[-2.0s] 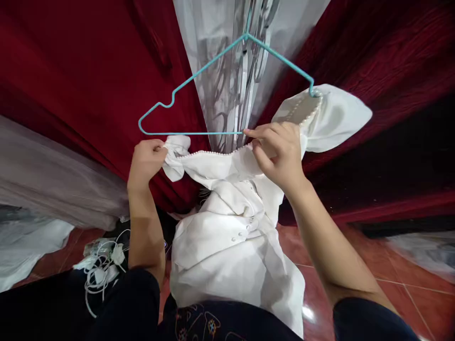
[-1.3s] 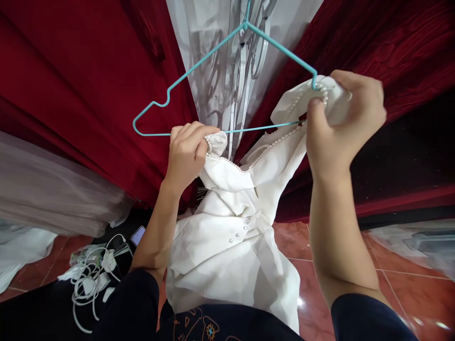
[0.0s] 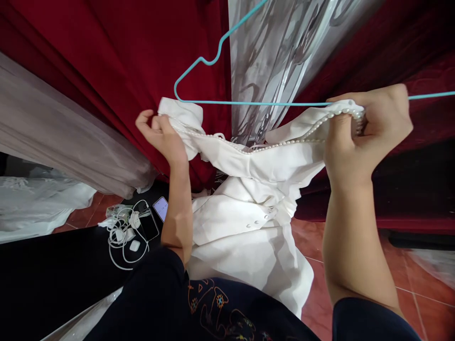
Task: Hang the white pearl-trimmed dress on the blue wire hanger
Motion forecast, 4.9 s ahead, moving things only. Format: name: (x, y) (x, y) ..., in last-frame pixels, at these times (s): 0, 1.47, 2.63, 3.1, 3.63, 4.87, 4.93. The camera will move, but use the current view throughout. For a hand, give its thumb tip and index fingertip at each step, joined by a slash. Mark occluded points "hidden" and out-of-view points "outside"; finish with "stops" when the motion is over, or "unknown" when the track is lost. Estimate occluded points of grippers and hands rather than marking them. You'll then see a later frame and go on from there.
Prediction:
white pearl-trimmed dress: (245, 204) (247, 201) hidden hidden hidden (259, 201) (260, 202)
blue wire hanger: (299, 52) (302, 59) (296, 66) (329, 40) (309, 34) (311, 40) (312, 36)

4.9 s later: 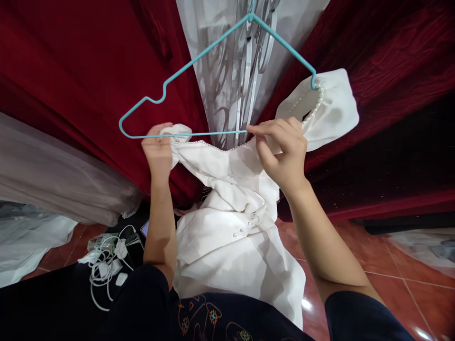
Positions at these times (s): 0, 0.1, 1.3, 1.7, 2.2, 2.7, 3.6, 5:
white pearl-trimmed dress: (238, 210) (238, 210) (241, 209) (241, 219) (236, 224) (233, 215) (233, 212) (241, 206)
blue wire hanger: (245, 87) (245, 85) (250, 87) (255, 86) (247, 87) (253, 86) (256, 85) (252, 87)
left hand: (169, 124)/(173, 126) (188, 134)/(192, 135) (211, 135)/(224, 133) (219, 134)/(231, 134) (179, 154)/(176, 148) (124, 103)/(134, 87) (154, 98)/(143, 85) (234, 136)/(248, 137)
right hand: (260, 139)/(244, 132) (258, 139)/(243, 132) (370, 104)/(366, 79) (292, 136)/(283, 127) (268, 135)/(260, 129) (275, 135)/(265, 129) (275, 133)/(265, 127) (386, 32)/outside

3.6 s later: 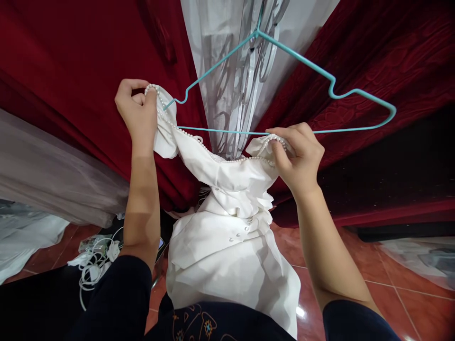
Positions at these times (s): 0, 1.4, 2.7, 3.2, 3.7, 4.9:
white pearl-trimmed dress: (231, 216) (239, 210) (237, 212) (236, 218) (236, 210) (237, 213)
left hand: (156, 100)/(145, 86) (235, 141)/(248, 142) (126, 107)/(144, 107) (217, 147)/(231, 139) (214, 138)/(230, 135) (214, 139)/(230, 135)
right hand: (275, 140)/(265, 133) (381, 51)/(390, 20) (260, 144)/(247, 137) (254, 148)/(241, 140) (322, 101)/(336, 83) unknown

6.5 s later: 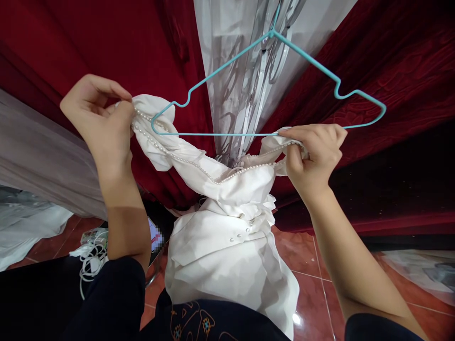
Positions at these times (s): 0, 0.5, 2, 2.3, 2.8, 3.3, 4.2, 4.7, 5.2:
white pearl-trimmed dress: (231, 218) (236, 215) (235, 209) (239, 209) (237, 211) (239, 215) (240, 209) (239, 218) (236, 225)
blue wire hanger: (269, 93) (267, 94) (265, 95) (267, 95) (263, 93) (258, 94) (257, 91) (264, 92) (270, 94)
left hand: (127, 113)/(129, 93) (229, 113)/(235, 91) (230, 140)/(255, 137) (219, 128)/(233, 120) (174, 97)/(173, 83) (188, 147)/(197, 148) (206, 137)/(224, 134) (212, 138)/(230, 135) (190, 146)/(193, 137)
right hand: (294, 143)/(278, 137) (288, 146)/(277, 137) (324, 100)/(306, 96) (263, 147)/(253, 134) (261, 145)/(248, 136) (262, 143)/(247, 135) (400, 90)/(386, 76) (318, 156)/(319, 145) (289, 140)/(277, 132)

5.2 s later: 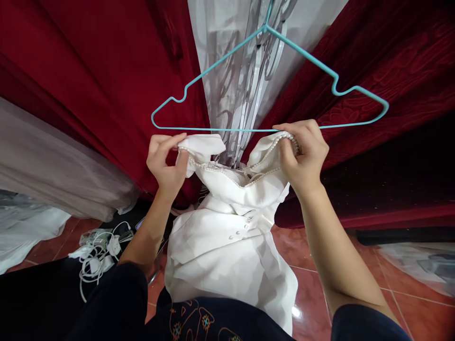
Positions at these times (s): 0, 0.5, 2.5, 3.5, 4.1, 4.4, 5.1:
white pearl-trimmed dress: (233, 223) (231, 218) (237, 207) (237, 208) (238, 215) stops
blue wire hanger: (264, 90) (266, 90) (255, 90) (257, 90) (252, 91) (255, 90) (259, 91)
left hand: (185, 145)/(188, 136) (147, 99)/(146, 105) (225, 135)/(240, 137) (151, 88)/(155, 100) (210, 129)/(222, 124) (219, 136)/(231, 135) (217, 138)/(232, 136)

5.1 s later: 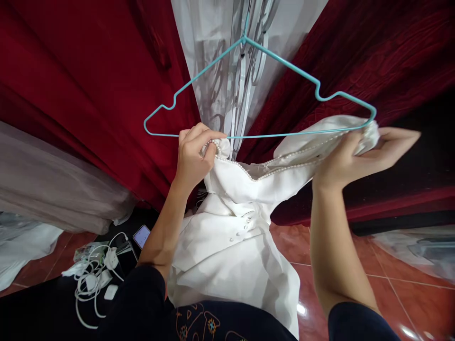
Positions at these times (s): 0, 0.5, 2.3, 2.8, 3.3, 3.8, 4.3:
left hand: (211, 143)/(225, 141) (213, 143)/(225, 139) (224, 141)/(244, 141) stops
right hand: (364, 130)/(359, 138) (275, 141)/(264, 136) (344, 141)/(378, 119) (386, 46)/(383, 30) (347, 86)/(357, 68) (314, 107)/(341, 107) (294, 123)/(323, 108)

